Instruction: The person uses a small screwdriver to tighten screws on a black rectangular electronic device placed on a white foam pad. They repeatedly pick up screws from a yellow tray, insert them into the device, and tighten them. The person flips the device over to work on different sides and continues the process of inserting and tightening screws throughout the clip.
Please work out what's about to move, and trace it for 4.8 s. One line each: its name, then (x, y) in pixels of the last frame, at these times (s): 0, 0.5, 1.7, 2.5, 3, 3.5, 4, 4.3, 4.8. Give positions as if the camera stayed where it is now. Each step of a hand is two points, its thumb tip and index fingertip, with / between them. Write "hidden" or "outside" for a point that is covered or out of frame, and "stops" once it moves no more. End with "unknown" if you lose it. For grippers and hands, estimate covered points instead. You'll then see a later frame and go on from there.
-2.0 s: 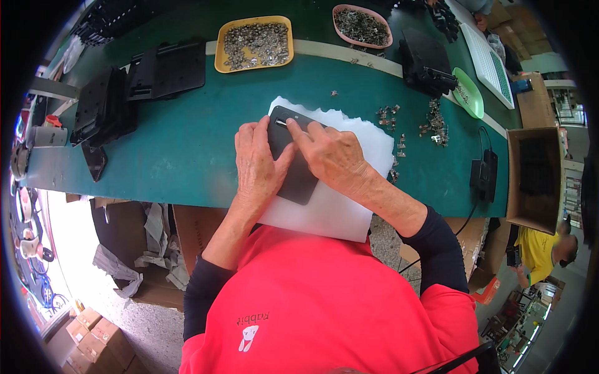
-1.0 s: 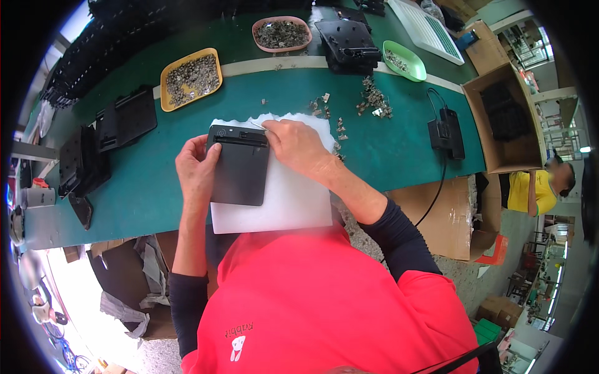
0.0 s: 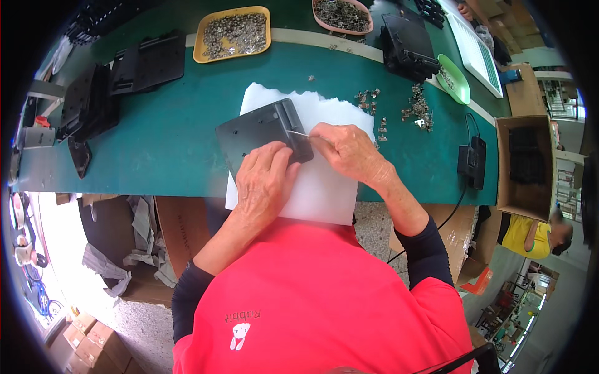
small screwdriver with yellow handle: (307, 136) (309, 132) (315, 95) (297, 93) (296, 101) (316, 105) (335, 114) (337, 117) (324, 121)
left hand: (292, 166)/(288, 151) (297, 160)/(292, 139) (300, 159)/(288, 131) (302, 161)/(292, 130) (298, 160)/(291, 132) (300, 156)/(289, 131) (302, 157)/(296, 126) (297, 156)/(292, 137) (294, 160)/(290, 155)
right hand: (318, 141)/(318, 139) (320, 138)/(320, 138) (307, 95)/(301, 97) (288, 87)/(284, 93) (289, 101)/(286, 103) (311, 102)/(305, 102) (327, 112)/(319, 111) (327, 117)/(320, 116) (316, 123)/(308, 121)

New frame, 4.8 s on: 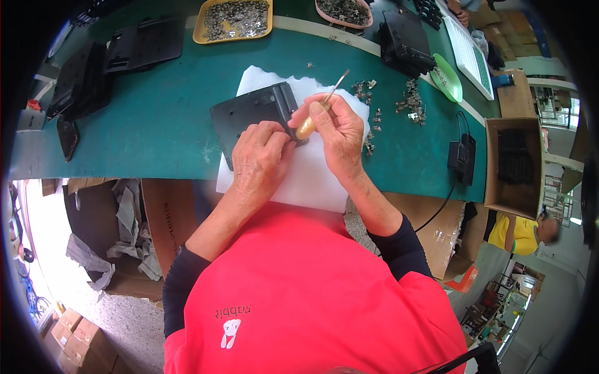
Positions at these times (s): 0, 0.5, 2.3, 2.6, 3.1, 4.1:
small screwdriver with yellow handle: (322, 106) (322, 108) (303, 144) (301, 143) (302, 143) (282, 50)
left hand: (287, 145)/(284, 140) (289, 146)/(285, 141) (280, 153)/(287, 140) (279, 149)/(288, 139) (278, 152)/(289, 139) (276, 125)/(282, 105)
right hand: (315, 107)/(306, 104) (315, 120)/(309, 117) (325, 162)/(311, 137) (321, 162)/(310, 137) (324, 158)/(312, 139) (274, 35)/(263, 41)

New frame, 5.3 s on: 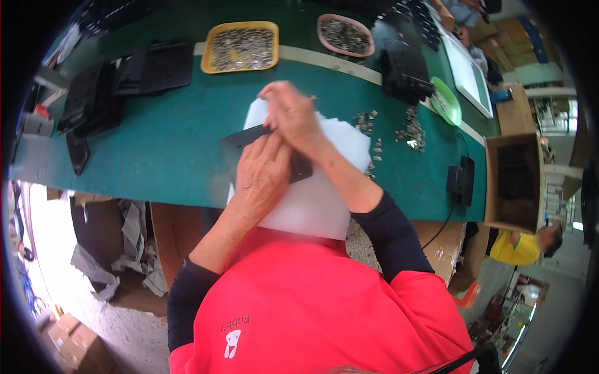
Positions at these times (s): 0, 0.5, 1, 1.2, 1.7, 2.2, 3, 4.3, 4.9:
black rectangular plastic plate: (265, 157) (263, 151) (271, 152) (273, 145) (289, 116) (388, 71) (408, 69) stops
black rectangular plastic plate: (154, 67) (154, 67) (154, 67) (154, 67) (154, 67) (154, 67) (157, 69) (150, 67) (225, 135)
small screwdriver with yellow handle: hidden hidden (349, 141) (330, 142) (323, 143) (422, 125) (415, 131) (362, 102) (331, 133)
left hand: (279, 158)/(287, 138) (283, 164)/(277, 133) (271, 184)/(255, 128) (273, 176)/(254, 116) (253, 108)/(298, 107) (322, 89)/(326, 93) (155, 83)/(140, 74) (156, 78)/(157, 63) (223, 159)/(237, 142)
right hand: (270, 91)/(264, 95) (354, 102)/(351, 102) (342, 137)/(340, 132) (320, 148)/(319, 139) (303, 151)/(307, 152) (418, 95)/(415, 98) (416, 121)/(413, 124) (357, 111)/(359, 105) (335, 131)/(334, 129)

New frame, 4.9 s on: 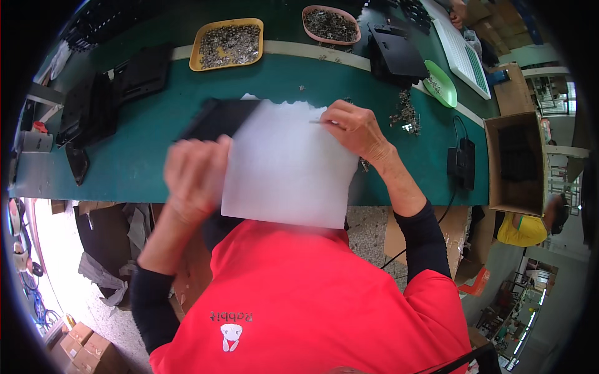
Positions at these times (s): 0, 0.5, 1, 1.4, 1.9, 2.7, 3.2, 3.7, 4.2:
black rectangular plastic plate: (215, 131) (270, 156) (263, 155) (263, 155) (302, 123) (286, 164) (287, 163) (288, 165) (291, 172)
small screwdriver with yellow handle: (324, 122) (320, 135) (301, 159) (308, 152) (387, 122) (314, 107) (307, 105) (319, 108) (299, 133)
small metal clip: hidden (307, 133) (280, 154) (284, 152) (368, 114) (305, 122) hidden hidden hidden
left hand: (216, 154)/(226, 136) (278, 209)/(284, 197) (278, 160)/(281, 161) (282, 159)/(278, 148) (278, 108)/(278, 74) (265, 139)/(260, 125) (268, 139)/(264, 127) (268, 137)/(264, 124) (278, 148)/(274, 127)
right hand: (328, 119)/(327, 118) (316, 132)/(314, 131) (292, 158)/(289, 152) (290, 155)/(291, 153) (365, 114)/(364, 114) (309, 121)/(311, 124) (309, 122)/(315, 123) (304, 125)/(310, 120) (321, 151)/(305, 130)

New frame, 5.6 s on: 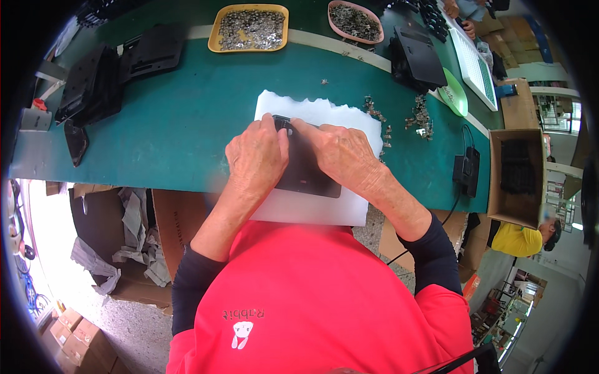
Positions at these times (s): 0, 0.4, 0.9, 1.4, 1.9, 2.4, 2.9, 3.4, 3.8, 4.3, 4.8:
small screwdriver with yellow handle: (291, 122) (292, 121) (289, 119) (290, 120) (291, 121) (291, 121) (289, 120) (287, 122) (320, 100) (356, 81) (333, 29)
left hand: (282, 132)/(269, 128) (283, 132)/(270, 130) (283, 129)/(270, 133) (280, 130)/(270, 130) (282, 132)/(270, 132) (282, 134)/(272, 132) (279, 129)/(270, 122) (279, 133)/(271, 122) (278, 129)/(269, 126) (307, 131)/(318, 117) (260, 52)/(260, 46)
right hand: (321, 141)/(299, 122) (326, 143)/(301, 118) (318, 137)/(296, 117) (328, 133)/(296, 120) (327, 137)/(300, 121) (320, 136)/(304, 127) (316, 131)/(303, 128) (308, 134)/(307, 133) (292, 139)/(296, 137) (352, 82)/(349, 86) (340, 37)/(337, 38)

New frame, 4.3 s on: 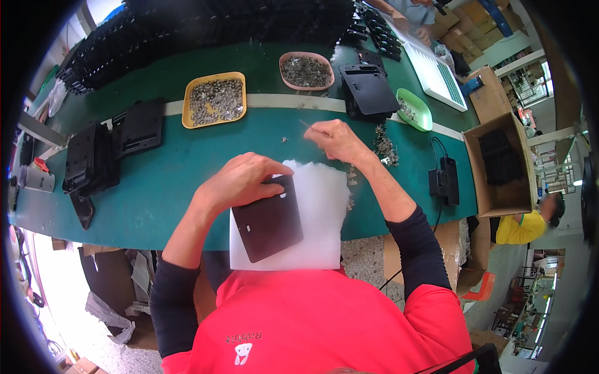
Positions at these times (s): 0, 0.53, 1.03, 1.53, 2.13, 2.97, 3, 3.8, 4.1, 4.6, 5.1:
black rectangular plastic plate: (267, 217) (269, 210) (269, 210) (269, 210) (269, 210) (269, 210) (269, 210) (265, 207) (273, 208) (278, 216) (279, 216)
small screwdriver with yellow handle: (314, 130) (287, 84) (296, 71) (296, 86) (291, 99) (296, 169) (296, 168) (295, 162) (313, 178) (317, 192) (304, 195)
small metal clip: hidden hidden hidden hidden hidden (266, 175) (266, 175) (284, 162) (303, 180) (299, 190) hidden
left hand: (275, 188)/(283, 173) (227, 121)/(226, 115) (218, 111)/(219, 108) (222, 109)/(219, 107) (247, 158)/(246, 159) (260, 175)/(264, 175) (261, 175)/(265, 175) (268, 223)/(269, 219) (267, 209)/(268, 204) (283, 186)/(286, 177) (280, 180)/(276, 176)
right hand: (310, 133)/(309, 136) (294, 90)/(293, 91) (301, 78)/(302, 75) (305, 92)/(295, 90) (281, 111)/(281, 108) (272, 177)/(268, 171) (272, 176)/(269, 171) (289, 162)/(291, 157) (309, 182)/(310, 178) (310, 196)/(308, 190) (308, 198)/(307, 194)

